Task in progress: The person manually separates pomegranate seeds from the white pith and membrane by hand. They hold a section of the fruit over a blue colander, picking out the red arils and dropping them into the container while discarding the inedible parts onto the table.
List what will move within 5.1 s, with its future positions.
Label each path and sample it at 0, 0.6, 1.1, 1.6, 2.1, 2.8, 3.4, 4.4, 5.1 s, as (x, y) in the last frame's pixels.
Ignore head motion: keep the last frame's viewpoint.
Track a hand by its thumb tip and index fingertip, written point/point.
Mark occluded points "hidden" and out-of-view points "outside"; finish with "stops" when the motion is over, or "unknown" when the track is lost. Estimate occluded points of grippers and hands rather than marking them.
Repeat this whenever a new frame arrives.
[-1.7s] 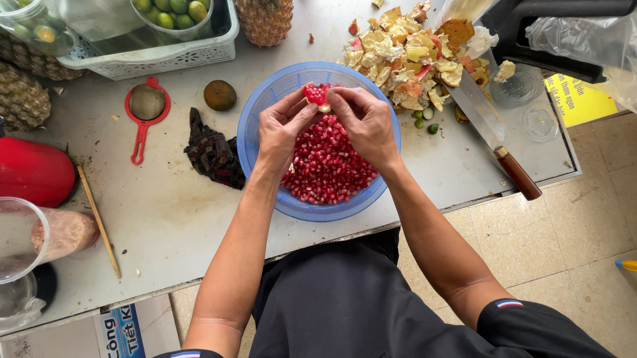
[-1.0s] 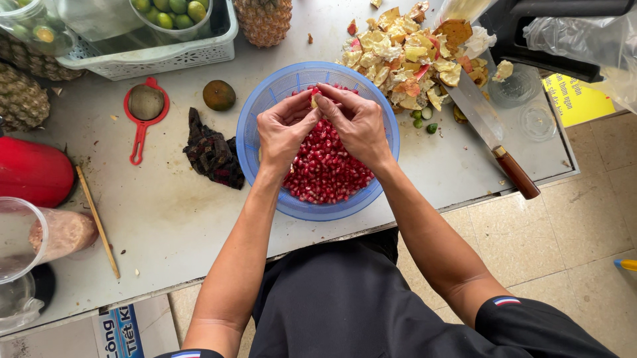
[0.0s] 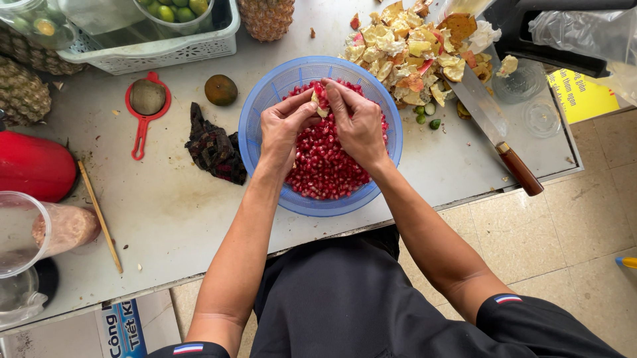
small pomegranate piece with white pith: (320, 99) (324, 100) (324, 104) (325, 105) (330, 113) (323, 107) (319, 101) (321, 103) (302, 112)
left hand: (313, 103)/(314, 88) (319, 106)/(317, 88) (319, 109)/(319, 93) (316, 108)/(317, 95) (321, 112)/(325, 100) (321, 109)/(321, 95) (309, 103)/(307, 93) (311, 103)/(314, 94) (327, 106)/(325, 95)
right hand: (329, 90)/(324, 78) (334, 91)/(327, 82) (325, 96)/(324, 89) (336, 91)/(327, 84) (330, 96)/(326, 93) (333, 95)/(327, 96) (338, 92)/(329, 93) (347, 88)/(338, 93) (352, 90)/(346, 85)

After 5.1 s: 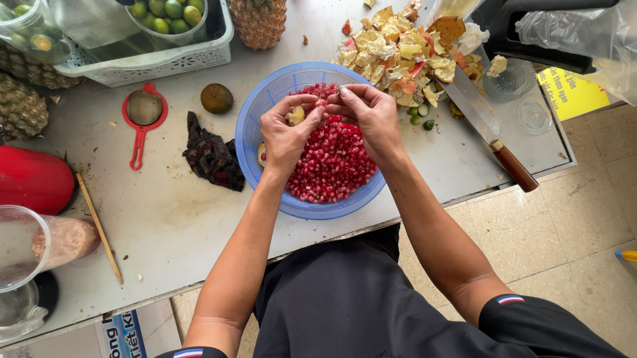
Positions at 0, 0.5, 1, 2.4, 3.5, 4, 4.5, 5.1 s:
left hand: (320, 108)/(318, 98) (310, 100)/(313, 91) (318, 107)/(319, 98) (306, 116)/(308, 113) (317, 65)/(320, 60) (304, 92)/(309, 88) (305, 90)/(310, 87) (297, 86)/(305, 84)
right hand: (344, 92)/(338, 87) (331, 98)/(325, 101) (328, 96)/(324, 101) (361, 93)/(357, 86) (336, 91)/(326, 82) (337, 93)/(320, 100) (343, 93)/(322, 95) (341, 85)/(325, 84)

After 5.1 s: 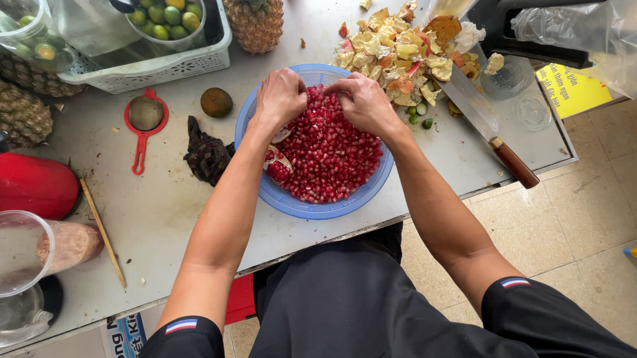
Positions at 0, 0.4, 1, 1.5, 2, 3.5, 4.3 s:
pomegranate chunk with membrane and red arils: (281, 134) (281, 134) (281, 134) (281, 134) (281, 134) (281, 134) (301, 102)
left hand: (297, 95)/(305, 93) (304, 100)/(309, 96) (319, 96)/(317, 93) (329, 75)/(336, 74) (309, 98)/(319, 93) (292, 34)/(297, 26) (309, 79)/(312, 75)
right hand: (341, 94)/(325, 93) (338, 95)/(323, 93) (330, 90)/(328, 84) (340, 67)/(337, 77) (390, 52)/(391, 41) (306, 109)/(303, 95) (323, 81)/(319, 86)

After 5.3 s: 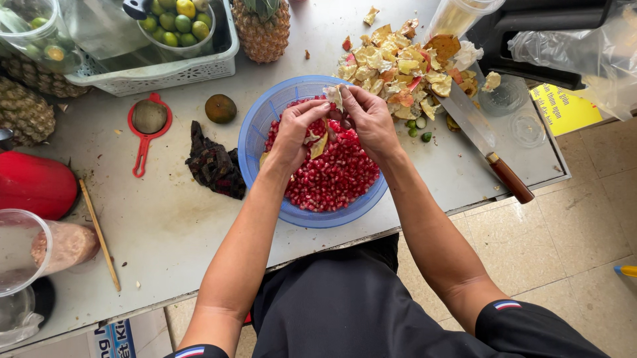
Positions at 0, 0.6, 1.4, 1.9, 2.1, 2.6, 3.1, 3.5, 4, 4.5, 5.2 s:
pomegranate chunk with membrane and red arils: (320, 134) (312, 137) (307, 106) (308, 102) (317, 106) (331, 102) (337, 105) (334, 106) (335, 105) (330, 100) (337, 101)
strip of yellow pomegranate rind: (318, 146) (309, 147) (312, 111) (318, 102) (325, 104) (335, 96) (344, 99) (345, 104) (337, 92) (329, 80) (342, 88)
left hand: (325, 104)/(334, 104) (328, 110)/(326, 84) (295, 90)/(289, 69) (286, 80)/(312, 100) (301, 84)/(320, 105) (346, 113)/(328, 77) (346, 119)/(336, 86) (341, 113)/(337, 89) (343, 119)/(336, 83) (332, 95)/(329, 77) (333, 105)/(334, 84)
right hand: (345, 92)/(332, 92) (350, 88)/(342, 89) (311, 128)/(317, 102) (324, 103)/(320, 93) (334, 95)/(321, 101) (353, 91)/(342, 93) (347, 92)/(344, 99) (351, 87)/(340, 104) (345, 95)/(337, 95) (345, 97)/(338, 87) (355, 86)/(345, 99)

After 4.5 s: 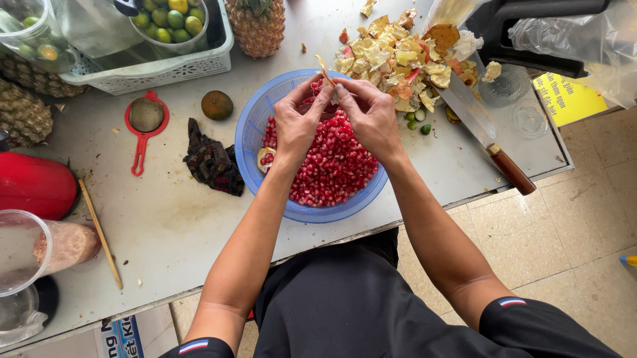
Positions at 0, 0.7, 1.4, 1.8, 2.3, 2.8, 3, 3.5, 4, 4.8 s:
strip of yellow pomegranate rind: (324, 73) (338, 81) (326, 82) (326, 79) (329, 81) (330, 78) (333, 83) hidden hidden hidden
left hand: (328, 89)/(324, 70) (329, 99)/(330, 77) (327, 97)/(321, 81) (326, 94)/(324, 83) (330, 100)/(327, 81) (330, 100)/(325, 79) (328, 97)/(327, 80) (313, 90)/(324, 80) (317, 95)/(326, 84) (326, 112)/(325, 93)
right hand: (340, 90)/(334, 80) (350, 78)/(341, 92) (337, 101)/(333, 92) (339, 91)/(333, 93) (348, 94)/(336, 91) (340, 93)/(333, 87) (343, 91)/(340, 87) (362, 80)/(359, 69) (383, 69)/(397, 44) (334, 99)/(331, 88)

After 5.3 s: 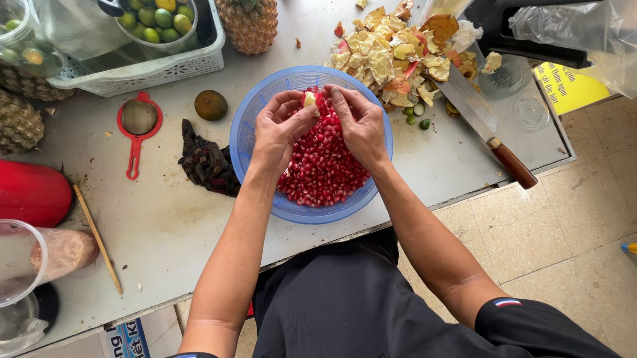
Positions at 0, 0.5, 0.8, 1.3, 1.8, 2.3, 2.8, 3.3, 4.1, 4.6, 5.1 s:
left hand: (310, 109)/(303, 94) (313, 116)/(312, 97) (311, 114)/(310, 97) (310, 112)/(310, 95) (293, 103)/(294, 87) (293, 104)/(294, 86) (298, 106)/(297, 88) (309, 111)/(305, 90) (300, 107)/(299, 88) (299, 107)/(300, 89) (295, 106)/(299, 88)
right hand: (336, 96)/(327, 85) (327, 96)/(317, 91) (327, 95)/(317, 92) (327, 93)/(317, 92) (343, 85)/(329, 82) (326, 96)/(319, 95) (323, 103)/(317, 92) (317, 100)/(313, 91) (315, 104)/(315, 88) (314, 104)/(313, 89) (329, 92)/(319, 88)

